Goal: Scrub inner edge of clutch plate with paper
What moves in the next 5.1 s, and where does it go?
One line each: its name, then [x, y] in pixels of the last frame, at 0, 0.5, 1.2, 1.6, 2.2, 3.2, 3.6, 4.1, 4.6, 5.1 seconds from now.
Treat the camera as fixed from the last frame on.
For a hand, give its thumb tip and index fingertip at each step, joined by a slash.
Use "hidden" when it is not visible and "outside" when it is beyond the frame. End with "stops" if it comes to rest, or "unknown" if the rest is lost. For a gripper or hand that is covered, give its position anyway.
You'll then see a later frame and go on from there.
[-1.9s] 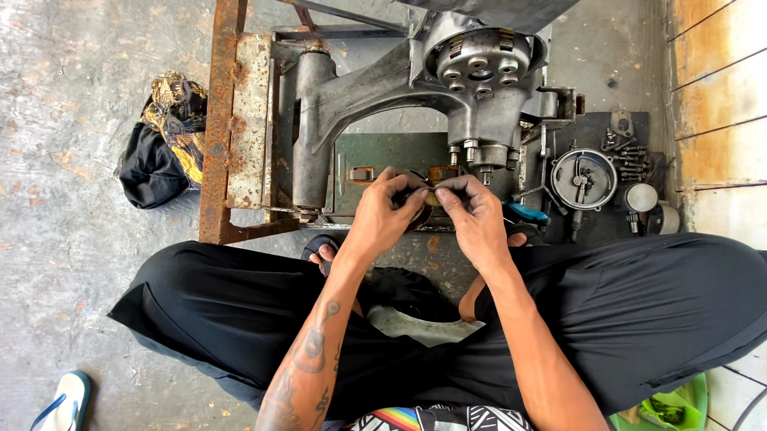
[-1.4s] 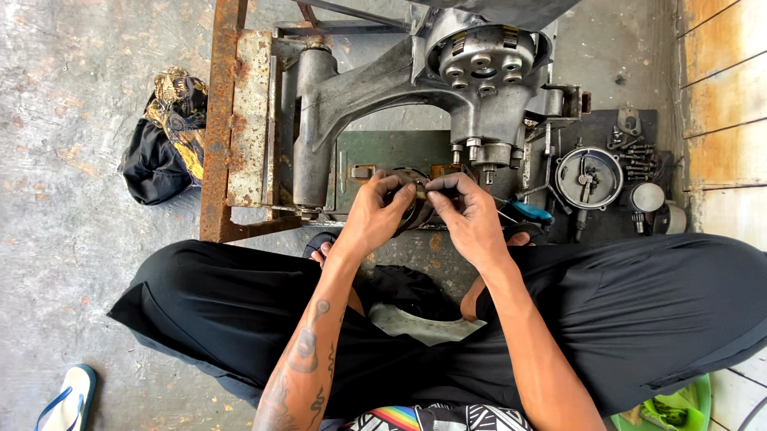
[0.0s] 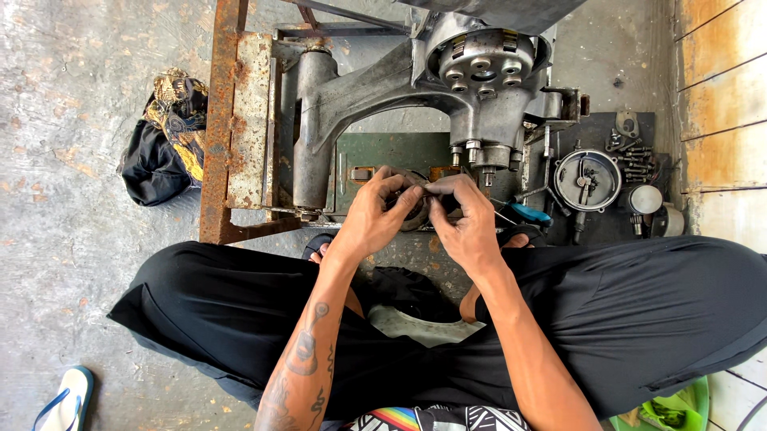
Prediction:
dark ring-shaped clutch plate: [411, 201] [415, 202] [414, 209] [406, 203] [425, 195] [426, 200] [430, 206] stops
small piece of sandpaper: [428, 192] [430, 192] [437, 188] [437, 185] [442, 182] [437, 186] [436, 187] [435, 190] [434, 185] [461, 178]
left hand: [418, 187]/[419, 198] [418, 191]/[421, 190] [408, 183]/[409, 171] [406, 179]/[411, 165] [429, 192]/[438, 176] [424, 187]/[427, 185] [424, 188]/[426, 187] [418, 186]/[422, 184] [418, 189]/[420, 185] [416, 183]/[418, 171]
right hand: [432, 197]/[427, 188] [429, 194]/[427, 189] [442, 191]/[438, 188] [443, 189]/[445, 183] [446, 186]/[448, 177] [439, 188]/[442, 186] [439, 189]/[442, 187] [437, 193]/[439, 190] [436, 188]/[438, 184] [460, 178]/[457, 178]

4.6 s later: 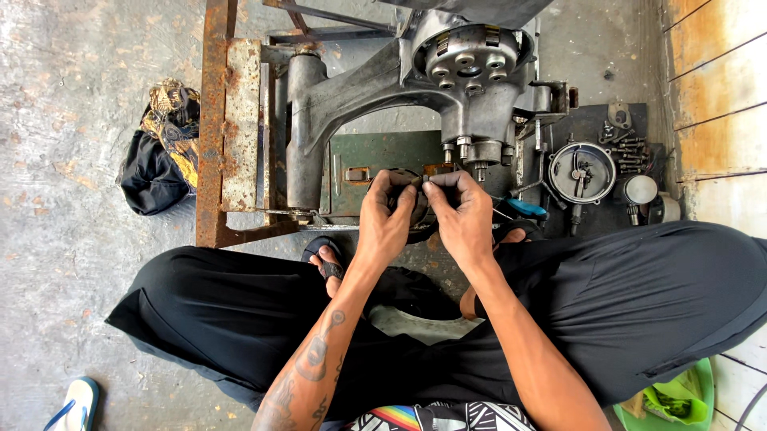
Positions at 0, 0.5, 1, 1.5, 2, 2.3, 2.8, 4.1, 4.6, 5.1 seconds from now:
dark ring-shaped clutch plate: [421, 208] [423, 206] [419, 207] [423, 212] [423, 201] [423, 197] [423, 205] [426, 191] [422, 199] [424, 206]
small piece of sandpaper: [425, 182] [452, 175] [429, 183] [430, 182] [441, 174] [457, 174] [427, 184] [463, 176] [440, 180] [427, 185]
left hand: [410, 186]/[412, 183] [407, 181]/[409, 170] [408, 185]/[410, 178] [419, 193]/[421, 184] [409, 185]/[410, 173] [395, 189]/[403, 164] [414, 187]/[414, 181] [399, 185]/[402, 161] [410, 186]/[412, 173] [418, 189]/[421, 175]
right hand: [427, 185]/[430, 181] [451, 175]/[448, 175] [429, 187]/[435, 186] [434, 185]/[434, 182] [442, 179]/[444, 173] [456, 175]/[452, 172] [427, 187]/[430, 184] [463, 180]/[460, 174] [442, 184]/[444, 181] [428, 188]/[434, 185]

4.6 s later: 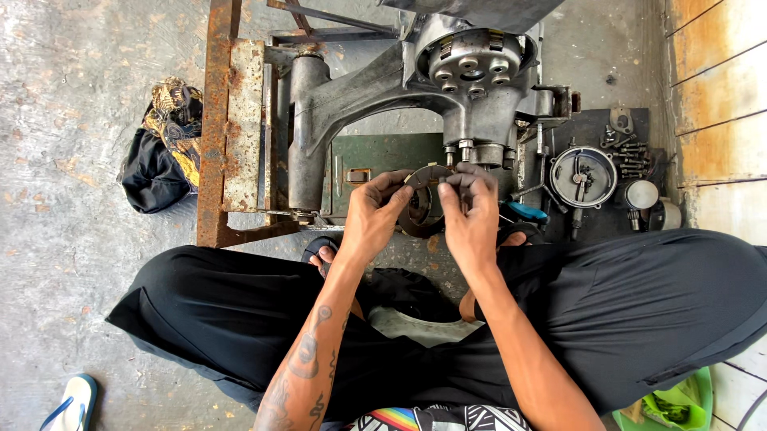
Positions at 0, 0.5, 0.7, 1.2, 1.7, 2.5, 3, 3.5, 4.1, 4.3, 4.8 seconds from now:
small piece of sandpaper: [443, 182] [430, 187] [432, 185] [462, 175] [432, 184] [469, 173] [458, 177] [431, 190] [451, 175] [453, 177] [444, 182]
left hand: [413, 187]/[415, 175] [422, 191]/[424, 177] [430, 201]/[433, 184] [409, 183]/[413, 172] [422, 186]/[426, 178] [404, 184]/[416, 172] [412, 187]/[414, 183] [413, 185]/[415, 179] [408, 185]/[415, 179] [402, 184]/[409, 180] [409, 179]/[412, 175]
right hand: [445, 186]/[448, 183] [431, 190]/[437, 187] [434, 188]/[438, 185] [462, 179]/[459, 177] [434, 186]/[441, 185] [471, 176]/[470, 172] [462, 181]/[462, 178] [435, 191]/[435, 191] [450, 183]/[456, 180] [452, 180]/[450, 178] [447, 185]/[446, 184]

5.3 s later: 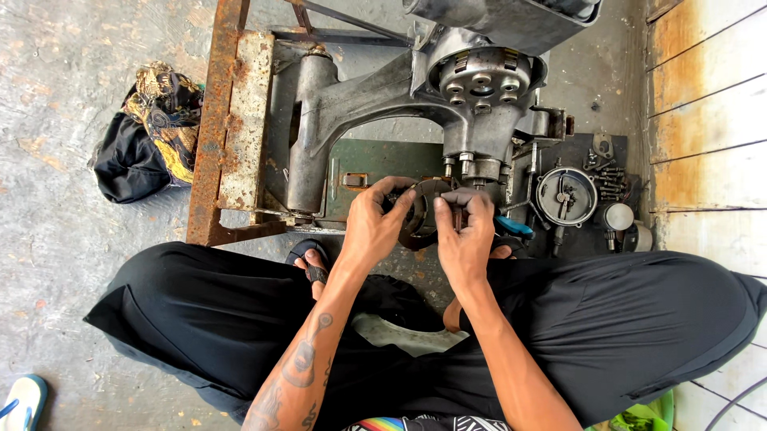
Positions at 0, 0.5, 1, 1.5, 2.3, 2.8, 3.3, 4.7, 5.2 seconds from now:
dark ring-shaped clutch plate: [423, 214] [429, 217] [430, 224] [424, 219] [428, 219] [429, 212] [426, 216] [422, 196] [427, 202]
small piece of sandpaper: [458, 217] [448, 216] [496, 238] [458, 212] [467, 205] [448, 210] [446, 215] [464, 188] [449, 192]
left hand: [412, 192]/[414, 185] [417, 192]/[421, 183] [429, 197]/[431, 192] [412, 194]/[415, 187] [422, 195]/[424, 190] [419, 189]/[421, 185] [419, 192]/[419, 184] [427, 199]/[427, 186] [427, 205]/[437, 186]
right hand: [440, 198]/[446, 199] [431, 204]/[436, 201] [433, 202]/[437, 202] [439, 195]/[442, 190] [457, 195]/[453, 194] [435, 200]/[438, 199] [430, 204]/[436, 204] [473, 187]/[473, 185] [446, 196]/[447, 192]

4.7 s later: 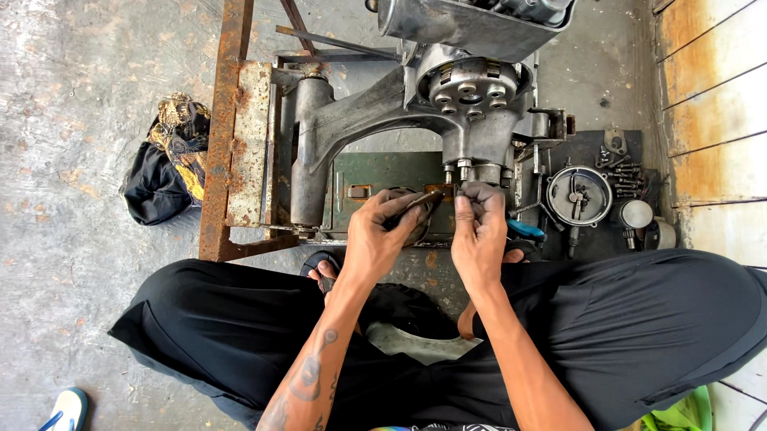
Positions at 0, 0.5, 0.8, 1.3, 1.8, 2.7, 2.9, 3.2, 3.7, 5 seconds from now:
dark ring-shaped clutch plate: [415, 206] [420, 211] [418, 210] [424, 205] [444, 212] [424, 211] [426, 217] stops
small piece of sandpaper: [458, 195] [442, 200] [430, 209] [459, 208] [458, 199] [445, 201] [442, 200] [437, 208] stops
left hand: [419, 209]/[419, 196] [421, 214]/[429, 195] [423, 213]/[426, 196] [425, 211]/[428, 193] [457, 249]/[433, 183] [450, 250]/[430, 180] [444, 260]/[433, 181] [440, 259]/[433, 179] stops
right hand: [466, 194]/[466, 192] [439, 204]/[440, 200] [431, 214]/[428, 207] [470, 191]/[464, 190] [458, 195]/[450, 197] [449, 198]/[446, 195] [450, 204]/[447, 201] [442, 206]/[439, 203] stops

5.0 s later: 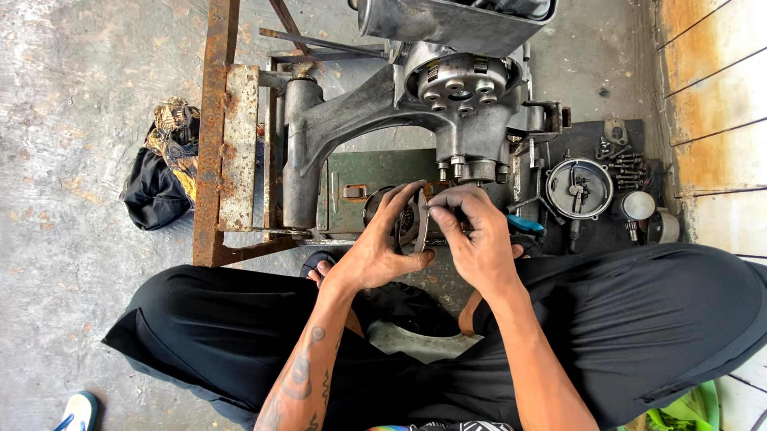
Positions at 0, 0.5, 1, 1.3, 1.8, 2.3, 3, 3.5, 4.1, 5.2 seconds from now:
dark ring-shaped clutch plate: [419, 219] [419, 217] [419, 217] [417, 215] [420, 220] [419, 215] [410, 205] [419, 213] stops
left hand: [430, 260]/[425, 178] [434, 259]/[426, 177] [430, 259]/[425, 176] [427, 257]/[421, 176] [429, 262]/[424, 179] [437, 260]/[420, 171] [434, 246]/[410, 165] [435, 257]/[419, 178] stops

